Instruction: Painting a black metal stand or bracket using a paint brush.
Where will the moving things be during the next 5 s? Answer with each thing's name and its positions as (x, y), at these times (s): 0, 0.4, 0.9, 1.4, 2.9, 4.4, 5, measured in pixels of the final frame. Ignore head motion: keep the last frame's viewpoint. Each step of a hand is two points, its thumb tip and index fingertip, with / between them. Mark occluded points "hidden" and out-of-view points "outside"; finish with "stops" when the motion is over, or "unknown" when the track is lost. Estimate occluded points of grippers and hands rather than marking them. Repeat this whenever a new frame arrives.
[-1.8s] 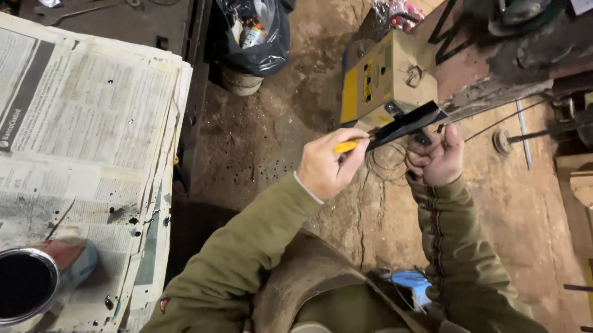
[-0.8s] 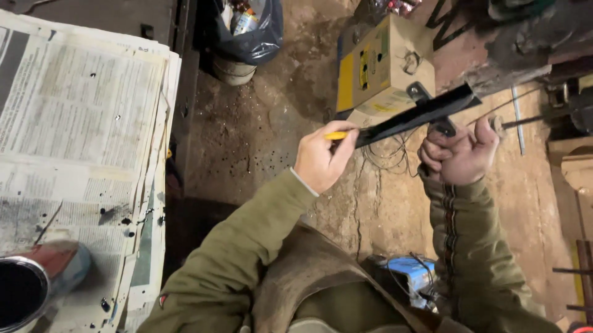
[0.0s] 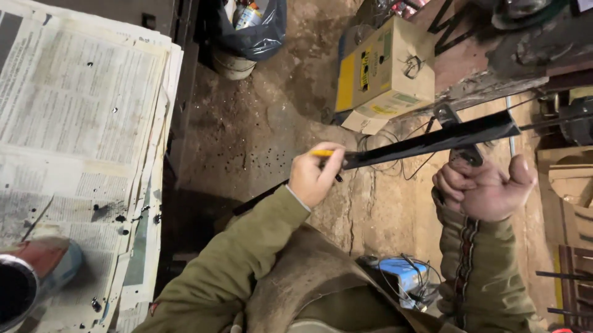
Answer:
yellow-handled paint brush: (335, 155) (327, 154) (319, 159) (309, 160) (393, 164) (376, 210) (402, 198)
black metal stand: (417, 146) (425, 148) (429, 156) (429, 153) (421, 158) (340, 163) (345, 160)
left hand: (338, 154)/(340, 151) (333, 151)/(333, 150) (323, 157)/(327, 159) (312, 158)/(315, 159) (410, 167)/(407, 156) (380, 213)/(381, 197) (410, 192)/(420, 180)
right hand: (527, 158)/(474, 181) (543, 161)/(485, 184) (563, 174)/(497, 193) (576, 179)/(480, 185) (481, 174)/(434, 192) (374, 172)/(351, 175) (375, 172)/(351, 180)

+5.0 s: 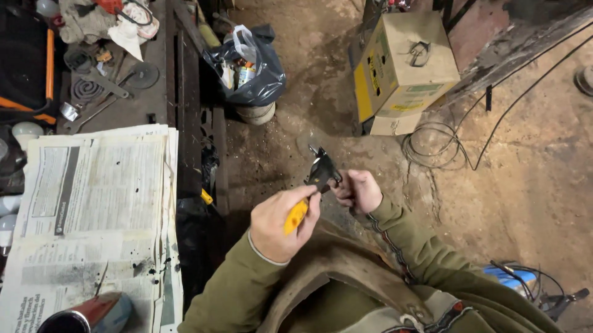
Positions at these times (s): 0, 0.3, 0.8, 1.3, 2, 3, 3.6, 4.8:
yellow-handled paint brush: (304, 203) (304, 202) (299, 210) (297, 215) (269, 190) (197, 283) outside outside
black metal stand: (322, 169) (317, 170) (315, 174) (313, 175) (311, 186) (320, 189) (320, 187) (326, 186)
left hand: (319, 196)/(311, 184) (314, 200)/(310, 190) (310, 207)/(305, 199) (309, 208)/(304, 200) (273, 189)/(267, 182) (202, 279)/(195, 269) outside outside
right hand: (353, 174)/(334, 186) (351, 172)/(328, 182) (351, 171)/(333, 182) (353, 171)/(336, 184) (345, 174)/(335, 189) (362, 160)/(363, 176) (359, 147)/(362, 169) (364, 153)/(365, 176)

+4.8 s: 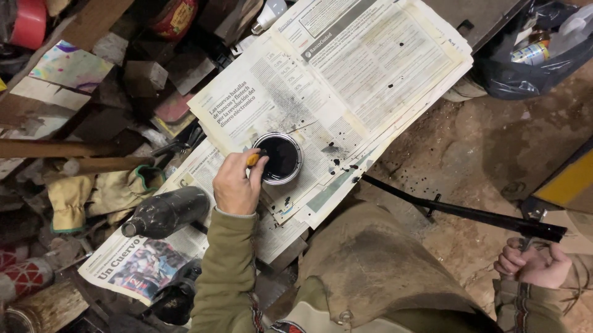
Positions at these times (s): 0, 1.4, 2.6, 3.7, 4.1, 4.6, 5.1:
yellow-handled paint brush: (257, 158) (232, 150) (505, 256) (542, 251) (550, 252) (510, 225) (503, 236)
black metal stand: (468, 214) (468, 209) (494, 199) (585, 209) (588, 202) (570, 203) (577, 207)
left hand: (264, 158)/(256, 150) (242, 191)/(248, 178) (511, 260)/(531, 256) (546, 260)/(565, 253) (546, 263)/(569, 252) (519, 230)/(529, 221) (512, 240)/(519, 230)
right hand: (552, 239)/(516, 249) (505, 246)/(499, 248) (540, 232)/(510, 233) outside outside outside/(590, 235) outside

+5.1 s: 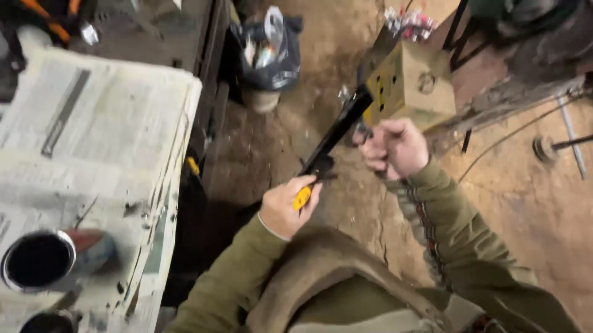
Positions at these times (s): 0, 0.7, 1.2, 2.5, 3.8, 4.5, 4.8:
yellow-handled paint brush: (309, 187) (309, 186) (309, 179) (306, 183) (323, 165) (328, 171) (334, 174)
black metal stand: (335, 135) (340, 124) (342, 120) (348, 110) (350, 108) (332, 131) (328, 136)
left hand: (318, 184)/(312, 176) (319, 185)/(319, 177) (317, 180)/(317, 175) (313, 183)/(313, 175) (333, 165)/(329, 156) (339, 168)/(337, 156) (334, 178)/(344, 159)
right hand: (385, 123)/(363, 143) (406, 106)/(373, 129) (408, 105)/(374, 129) (443, 83)/(398, 111) (427, 92)/(391, 124) (381, 111)/(354, 150) (372, 118)/(347, 161)

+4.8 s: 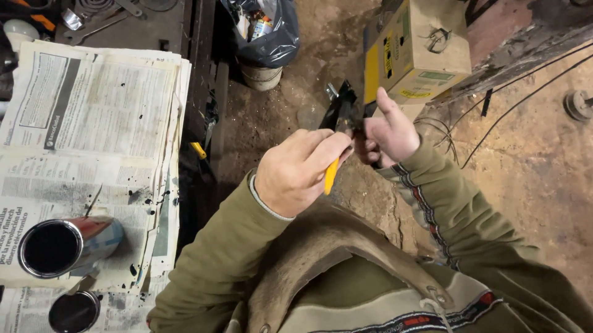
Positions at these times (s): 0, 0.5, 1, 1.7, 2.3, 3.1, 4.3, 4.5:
yellow-handled paint brush: (337, 155) (309, 173) (335, 176) (337, 171) (279, 175) (275, 185) (238, 195) (124, 250)
black metal stand: (335, 111) (325, 147) (334, 139) (335, 139) (337, 145) (345, 141) (368, 143) (365, 152)
left hand: (338, 159)/(347, 139) (318, 170)/(313, 160) (344, 169)/(347, 148) (343, 167)/(345, 151) (281, 180)/(280, 169) (278, 187)/(276, 176) (242, 201)/(235, 185) (126, 258)/(110, 253)
right hand: (383, 90)/(355, 139) (373, 112)/(346, 152) (373, 120)/(348, 158) (373, 114)/(342, 151) (381, 114)/(352, 151) (401, 111)/(364, 147) (447, 112)/(404, 145) (438, 113)/(406, 151)

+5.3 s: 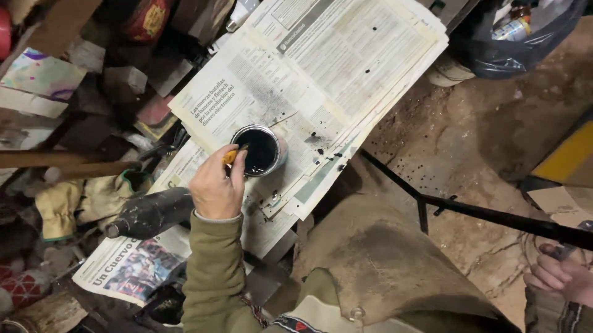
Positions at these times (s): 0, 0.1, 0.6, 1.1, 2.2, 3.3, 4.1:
yellow-handled paint brush: (236, 154) (237, 154) (238, 154) (236, 153) hidden (514, 223) (488, 220)
black metal stand: (482, 216) (481, 215) (479, 214) (481, 210) (506, 199) (525, 191) (532, 193)
right hand: (575, 259)/(548, 251) (552, 251)/(542, 251) (555, 237)/(543, 252) (557, 239)/(559, 266) outside/(532, 226) outside/(519, 209) outside/(530, 206)

